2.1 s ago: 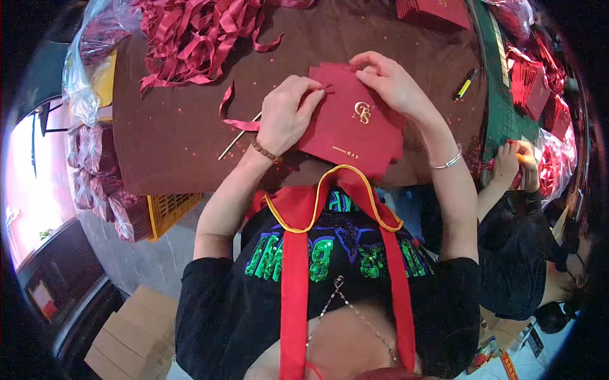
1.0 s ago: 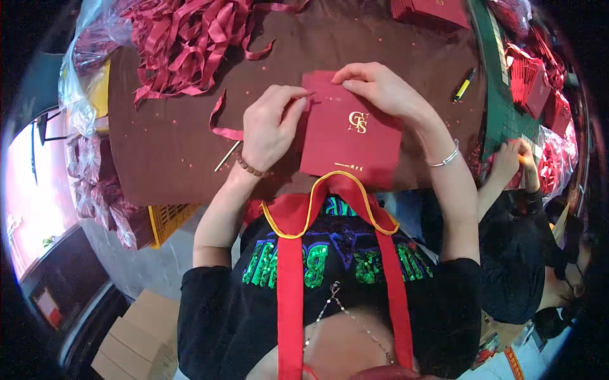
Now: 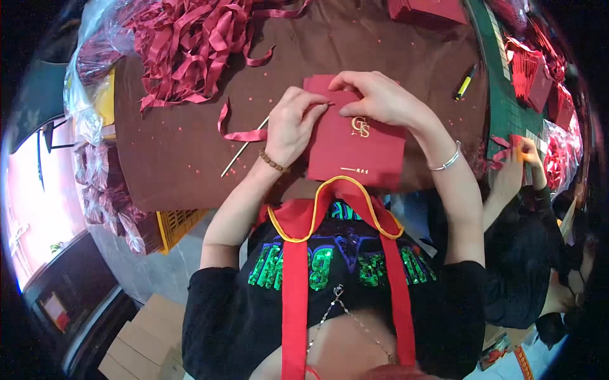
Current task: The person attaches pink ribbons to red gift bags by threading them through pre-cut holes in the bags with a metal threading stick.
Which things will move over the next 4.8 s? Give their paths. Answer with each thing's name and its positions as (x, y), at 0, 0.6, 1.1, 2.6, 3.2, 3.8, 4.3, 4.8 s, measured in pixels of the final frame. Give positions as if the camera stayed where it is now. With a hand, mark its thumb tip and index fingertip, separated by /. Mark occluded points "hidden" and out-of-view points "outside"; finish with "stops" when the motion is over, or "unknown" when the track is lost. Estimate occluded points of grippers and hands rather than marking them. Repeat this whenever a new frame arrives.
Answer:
red gift bag with gold logo: (358, 136) (357, 137) (362, 142) (363, 144) (360, 151) stops
left hand: (321, 107)/(320, 101) (305, 106)/(306, 98) (318, 110)/(319, 103) (327, 111)/(323, 107) (326, 108)/(321, 105) (333, 114)/(325, 112) (334, 120)/(328, 117) (334, 126)/(332, 122)
right hand: (345, 111)/(337, 86) (348, 114)/(339, 92) (356, 97)/(341, 90) (354, 116)/(341, 99) (353, 122)/(339, 105) (358, 126)/(344, 111) (351, 125)/(337, 109) (352, 123)/(341, 111)

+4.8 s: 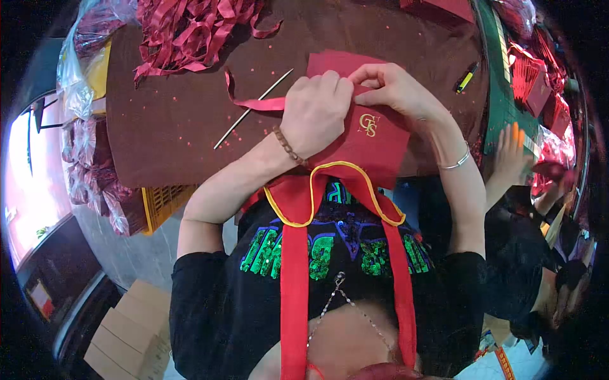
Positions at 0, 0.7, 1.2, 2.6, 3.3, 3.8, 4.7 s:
red gift bag with gold logo: (362, 132) (362, 137) (355, 151) stops
pink satin ribbon: (259, 104) (261, 104) (251, 111) stops
left hand: (340, 99)/(339, 95) (338, 104)/(339, 100) (327, 96)/(325, 90) (327, 103)/(320, 98) (327, 112)/(329, 103) (334, 107)/(334, 99) (336, 107)/(329, 102)
right hand: (358, 100)/(348, 87) (359, 104)/(347, 90) (359, 118)/(354, 102) (358, 121)/(345, 101) stops

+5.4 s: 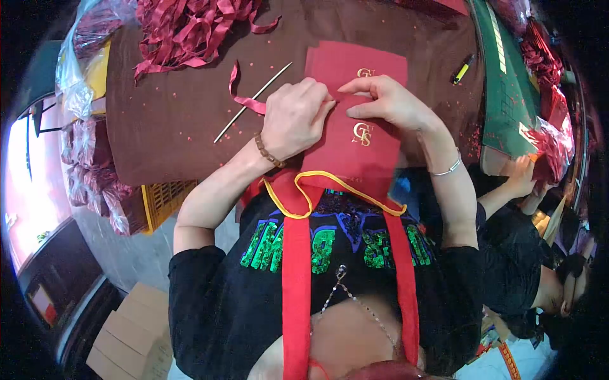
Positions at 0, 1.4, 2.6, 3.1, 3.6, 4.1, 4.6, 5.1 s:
red gift bag with gold logo: (353, 142) (353, 144) (353, 145) (353, 142) (352, 142) (357, 130) (356, 134) (361, 139)
pink satin ribbon: (251, 104) (249, 106) (250, 106) (250, 107) (249, 106) (251, 106) (254, 105) (267, 94)
left hand: (331, 104)/(322, 104) (326, 106)/(317, 104) (326, 100)/(317, 100) (327, 102)/(320, 99) (327, 104)/(321, 101) (327, 110)/(323, 106) (331, 98)/(332, 92) (337, 97)/(344, 92)
right hand: (351, 114)/(336, 94) (348, 111)/(336, 97) (348, 110)/(335, 95) (348, 107)/(334, 93) (349, 108)/(335, 96) (352, 97)/(343, 85) (351, 100)/(343, 89) (347, 103)/(341, 91)

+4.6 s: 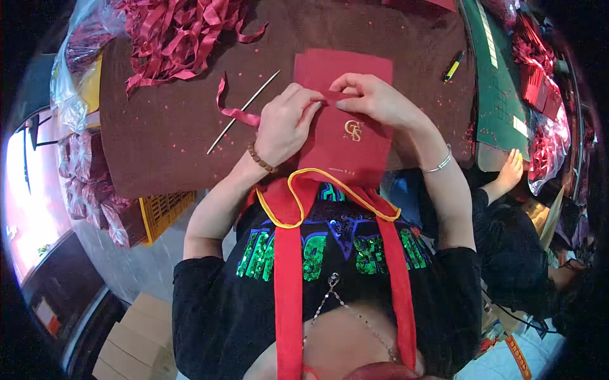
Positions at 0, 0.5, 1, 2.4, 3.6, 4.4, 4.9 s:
pink satin ribbon: (243, 116) (255, 105) (247, 109) (242, 106) (235, 109) (236, 113) (236, 115)
left hand: (319, 105)/(320, 99) (325, 103)/(332, 99) (319, 101)/(323, 91) (314, 101)/(310, 97) (307, 99)/(304, 95) (311, 104)/(307, 101) (310, 105)/(306, 102)

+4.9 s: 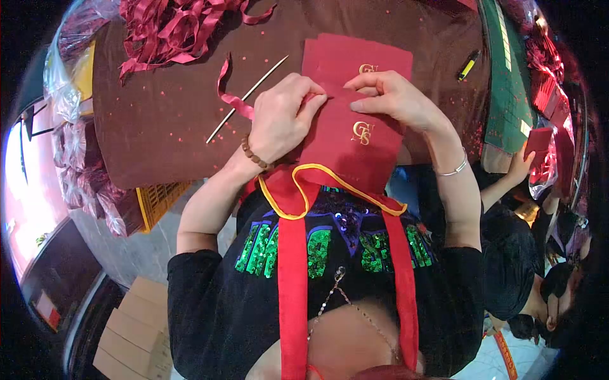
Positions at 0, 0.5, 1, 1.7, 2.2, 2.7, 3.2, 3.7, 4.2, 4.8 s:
left hand: (323, 97)/(318, 93) (331, 97)/(324, 94) (326, 98)/(320, 95) (328, 95)/(321, 94) (324, 99)/(318, 96) (323, 100)/(317, 97) (328, 103)/(322, 100) (292, 92)/(291, 91) (321, 96)/(317, 93) (325, 93)/(319, 90)
right hand: (354, 107)/(343, 90) (352, 108)/(340, 91) (353, 110)/(339, 90) (347, 109)/(337, 92) (347, 111)/(335, 93) (344, 112)/(331, 94) (345, 112)/(332, 94) (363, 74)/(347, 88) (359, 91)/(342, 90) (356, 92)/(340, 91)

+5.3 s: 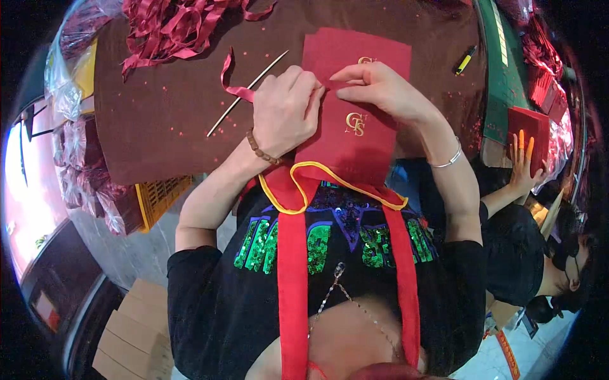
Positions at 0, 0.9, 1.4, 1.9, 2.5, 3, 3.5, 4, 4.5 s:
left hand: (319, 90)/(313, 90) (316, 97)/(307, 95) (314, 99)/(313, 97) (319, 98)/(313, 95) (317, 106)/(316, 104) (305, 88)/(300, 86) (323, 93)/(319, 89) (320, 94)/(315, 90) (327, 94)/(320, 93)
right hand: (340, 92)/(327, 83) (337, 101)/(323, 84) (335, 104)/(322, 90) (337, 103)/(324, 88) (335, 103)/(325, 91) (341, 97)/(334, 87) stops

